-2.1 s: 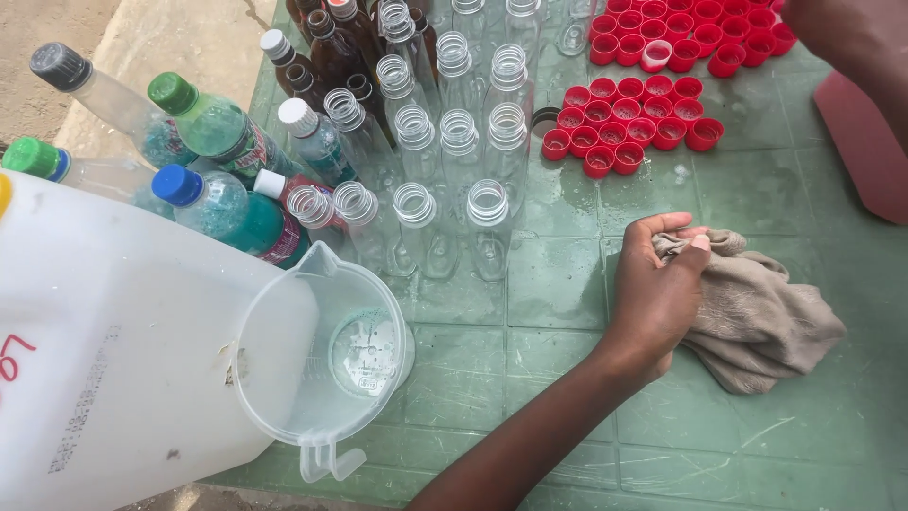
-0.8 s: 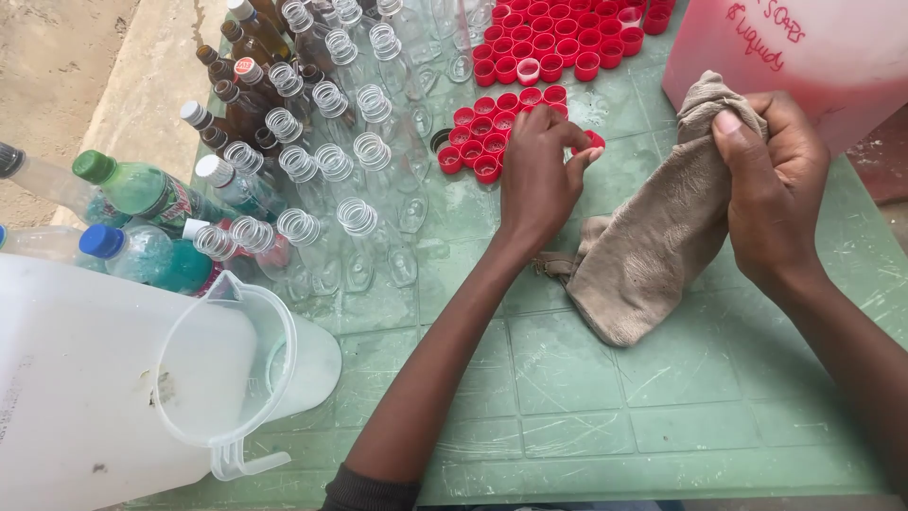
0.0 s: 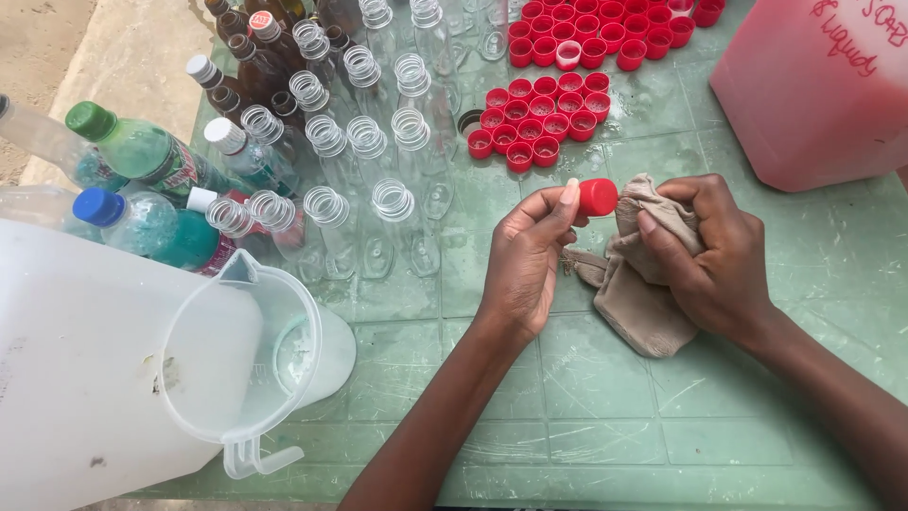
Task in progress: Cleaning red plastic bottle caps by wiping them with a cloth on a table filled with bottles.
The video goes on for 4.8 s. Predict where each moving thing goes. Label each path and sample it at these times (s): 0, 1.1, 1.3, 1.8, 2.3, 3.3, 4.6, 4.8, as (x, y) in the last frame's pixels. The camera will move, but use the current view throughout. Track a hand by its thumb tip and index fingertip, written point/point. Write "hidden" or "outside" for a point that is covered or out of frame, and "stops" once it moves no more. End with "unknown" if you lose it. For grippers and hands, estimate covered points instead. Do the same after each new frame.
beige cloth: (647, 277) (640, 283) (644, 282) (640, 304) (651, 292) (653, 288) (646, 278) (642, 275)
red bottle cap: (597, 197) (605, 219) (588, 212) (604, 231) (617, 221) (593, 203) hidden hidden
left hand: (578, 192)/(588, 206) (606, 210)/(616, 200) (579, 193)/(603, 185) (604, 205)/(613, 256) (621, 222)/(633, 201) (573, 188)/(602, 161) (612, 235)/(610, 247) (611, 238)/(601, 262)
right hand: (650, 219)/(668, 195) (612, 245)/(622, 200) (636, 238)/(632, 180) (614, 248)/(624, 240) (634, 236)/(659, 230) (666, 238)/(624, 220) (713, 43)/(711, 34) (711, 31)/(706, 32)

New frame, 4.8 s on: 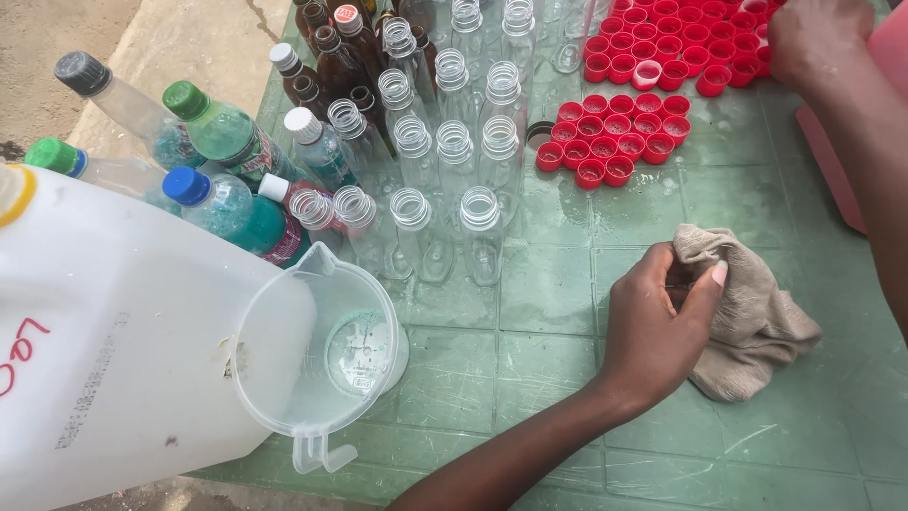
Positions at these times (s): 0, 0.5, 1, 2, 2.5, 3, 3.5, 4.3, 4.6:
beige cloth: (743, 312) (750, 319) (741, 339) (770, 328) (774, 325) (754, 333) (743, 346) (776, 332) (775, 333)
red bottle cap: (675, 128) (680, 128) (681, 215) (704, 238) (723, 238) (713, 224) (675, 221) (695, 238) (697, 238)
left hand: (715, 270)/(697, 293) (710, 250)/(708, 262) (685, 225)/(669, 208) (696, 222)/(685, 218) (712, 231)/(716, 234) (686, 219)/(699, 224) (656, 209)/(677, 218) (725, 234)/(676, 234) (720, 235)/(710, 204)
right hand: (794, 59)/(788, 60) (696, 161)/(688, 130) (700, 237)/(693, 218) (745, 232)/(763, 190) (756, 222)/(734, 201) (728, 238)/(696, 238) (690, 268)/(683, 264) (738, 232)/(747, 206) (732, 228)/(741, 201)

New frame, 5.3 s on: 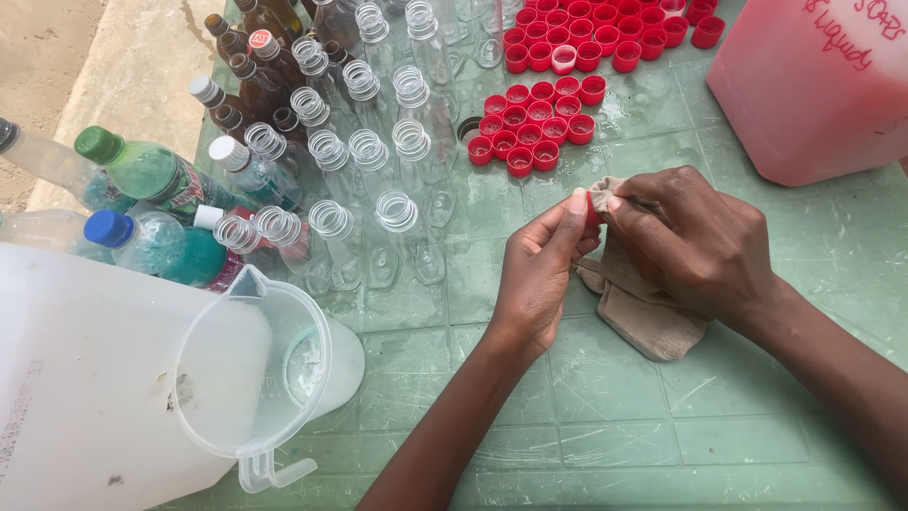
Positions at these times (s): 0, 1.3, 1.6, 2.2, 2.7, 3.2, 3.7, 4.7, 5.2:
beige cloth: (643, 291) (634, 297) (642, 282) (644, 291) (639, 281) (634, 297) (646, 263) (630, 298) (630, 298)
red bottle cap: (589, 210) (573, 195) (587, 191) (588, 195) (602, 189) (590, 192) (551, 174) hidden hidden
left hand: (578, 195)/(606, 194) (560, 191)/(580, 184) (584, 198)/(593, 163) (582, 191)/(597, 176) (587, 191)/(608, 167) (590, 196)/(596, 173) (542, 176)/(568, 155) (573, 214)/(577, 206) (563, 213)/(564, 200)
right hand: (619, 203)/(613, 211) (591, 241)/(568, 205) (624, 224)/(592, 193) (637, 187)/(622, 180) (620, 209)/(609, 226) (612, 199)/(630, 207) (667, 176)/(633, 175) (662, 62)/(662, 61) (682, 46)/(666, 34)

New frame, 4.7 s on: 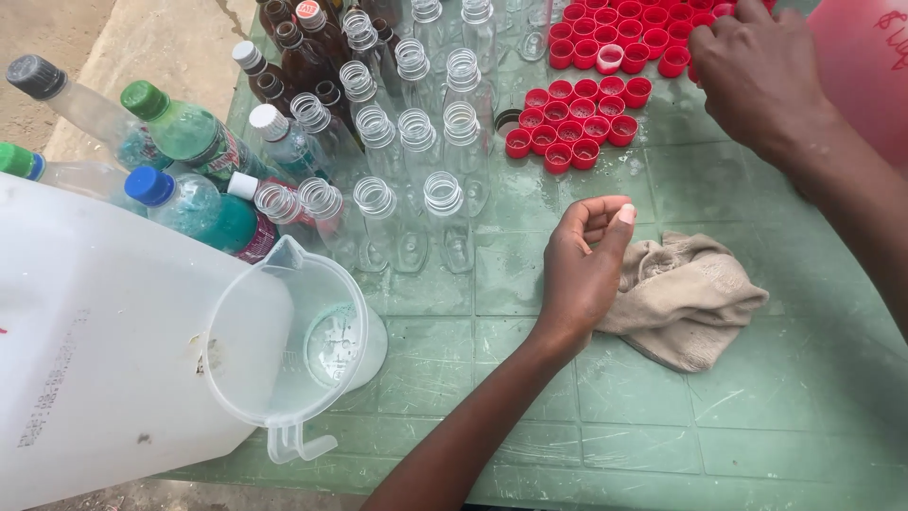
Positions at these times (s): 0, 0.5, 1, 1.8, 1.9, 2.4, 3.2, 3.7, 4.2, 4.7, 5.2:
beige cloth: (681, 301) (681, 301) (681, 301) (692, 296) (697, 281) (681, 279) (676, 283) (681, 282) (695, 266) (698, 266) (685, 298)
red bottle cap: (637, 92) (637, 92) (635, 94) (596, 207) (605, 205) (610, 208) (627, 216) (620, 193) (658, 196) (629, 189) (622, 200)
left hand: (628, 210)/(629, 204) (618, 209)/(616, 197) (597, 190)/(593, 175) (588, 182)/(589, 164) (598, 185)/(590, 170) (596, 186)/(618, 171) (614, 190)/(630, 179) (614, 182)/(620, 166) (662, 208)/(643, 141) (644, 202)/(623, 137) (609, 203)/(632, 142)
right hand: (719, 67)/(719, 66) (737, 53)/(721, 40) (643, 110)/(651, 103) (646, 237)/(622, 202) (654, 219)/(642, 163) (644, 222)/(630, 186) (649, 210)/(651, 174) (662, 205)/(652, 175) (690, 179)/(664, 161) (675, 177)/(669, 155) (667, 209)/(629, 198)

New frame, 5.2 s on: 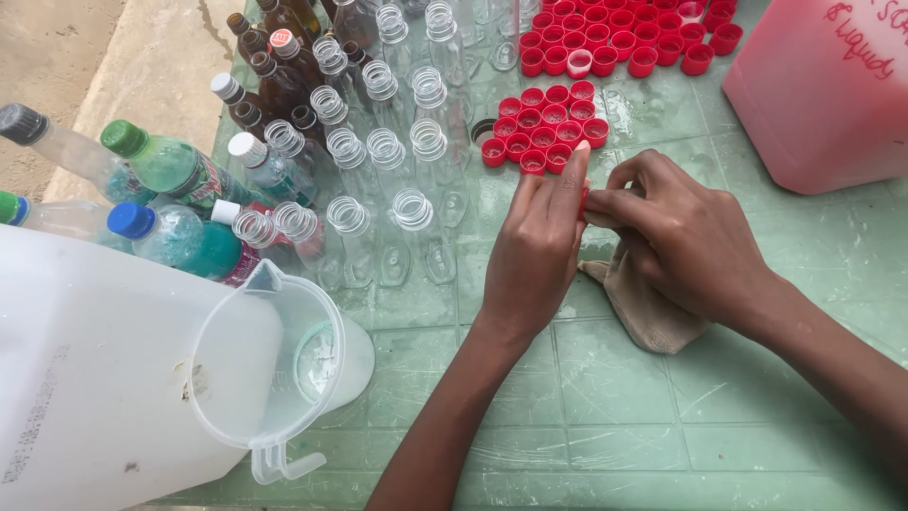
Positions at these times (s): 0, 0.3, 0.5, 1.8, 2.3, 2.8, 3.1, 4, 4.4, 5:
beige cloth: (653, 295) (670, 284) (655, 288) (632, 265) (624, 265) (619, 268) (621, 271) (637, 277) (647, 260) (671, 221)
left hand: (573, 206)/(584, 146) (575, 194)/(571, 141) (589, 208)/(576, 143) (623, 262)/(615, 230) (617, 262)/(607, 230) (609, 266)/(603, 235) (609, 265)/(605, 237) (600, 224)/(588, 202) (607, 233)/(597, 229) (607, 233)/(608, 258)
right hand: (630, 208)/(592, 200) (619, 195)/(636, 233) (593, 219)/(612, 199) unknown

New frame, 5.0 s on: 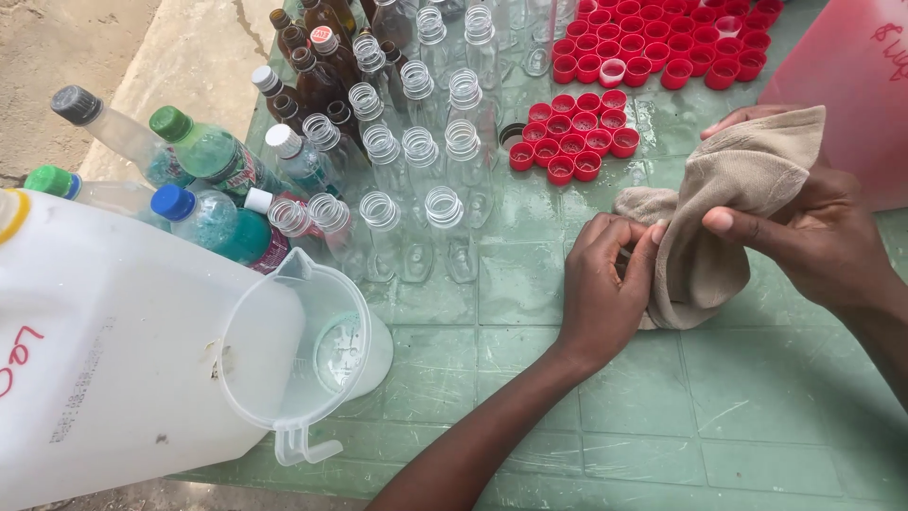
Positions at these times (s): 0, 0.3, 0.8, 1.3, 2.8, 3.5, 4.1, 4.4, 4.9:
beige cloth: (721, 220) (748, 194) (728, 212) (722, 213) (682, 251) (685, 255) (682, 257) (709, 230) (647, 264)
red bottle cap: (560, 170) (563, 164) (568, 173) (592, 178) (639, 208) (659, 215) (644, 216) (633, 212) hidden
left hand: (653, 229)/(651, 254) (587, 201)/(597, 178) (553, 195)/(570, 195) (611, 189)/(603, 196) (644, 210)/(644, 218) (645, 211)/(656, 204) (664, 227)/(635, 200) (625, 196)/(653, 181) (641, 206)/(657, 196)
right hand: (713, 216)/(713, 187) (779, 161)/(753, 137) (718, 202)/(771, 225) (719, 184)/(747, 173) (708, 194)/(679, 206) (705, 179)/(654, 218) (699, 190)/(682, 210) (741, 204)/(697, 191) (661, 231)/(685, 250)

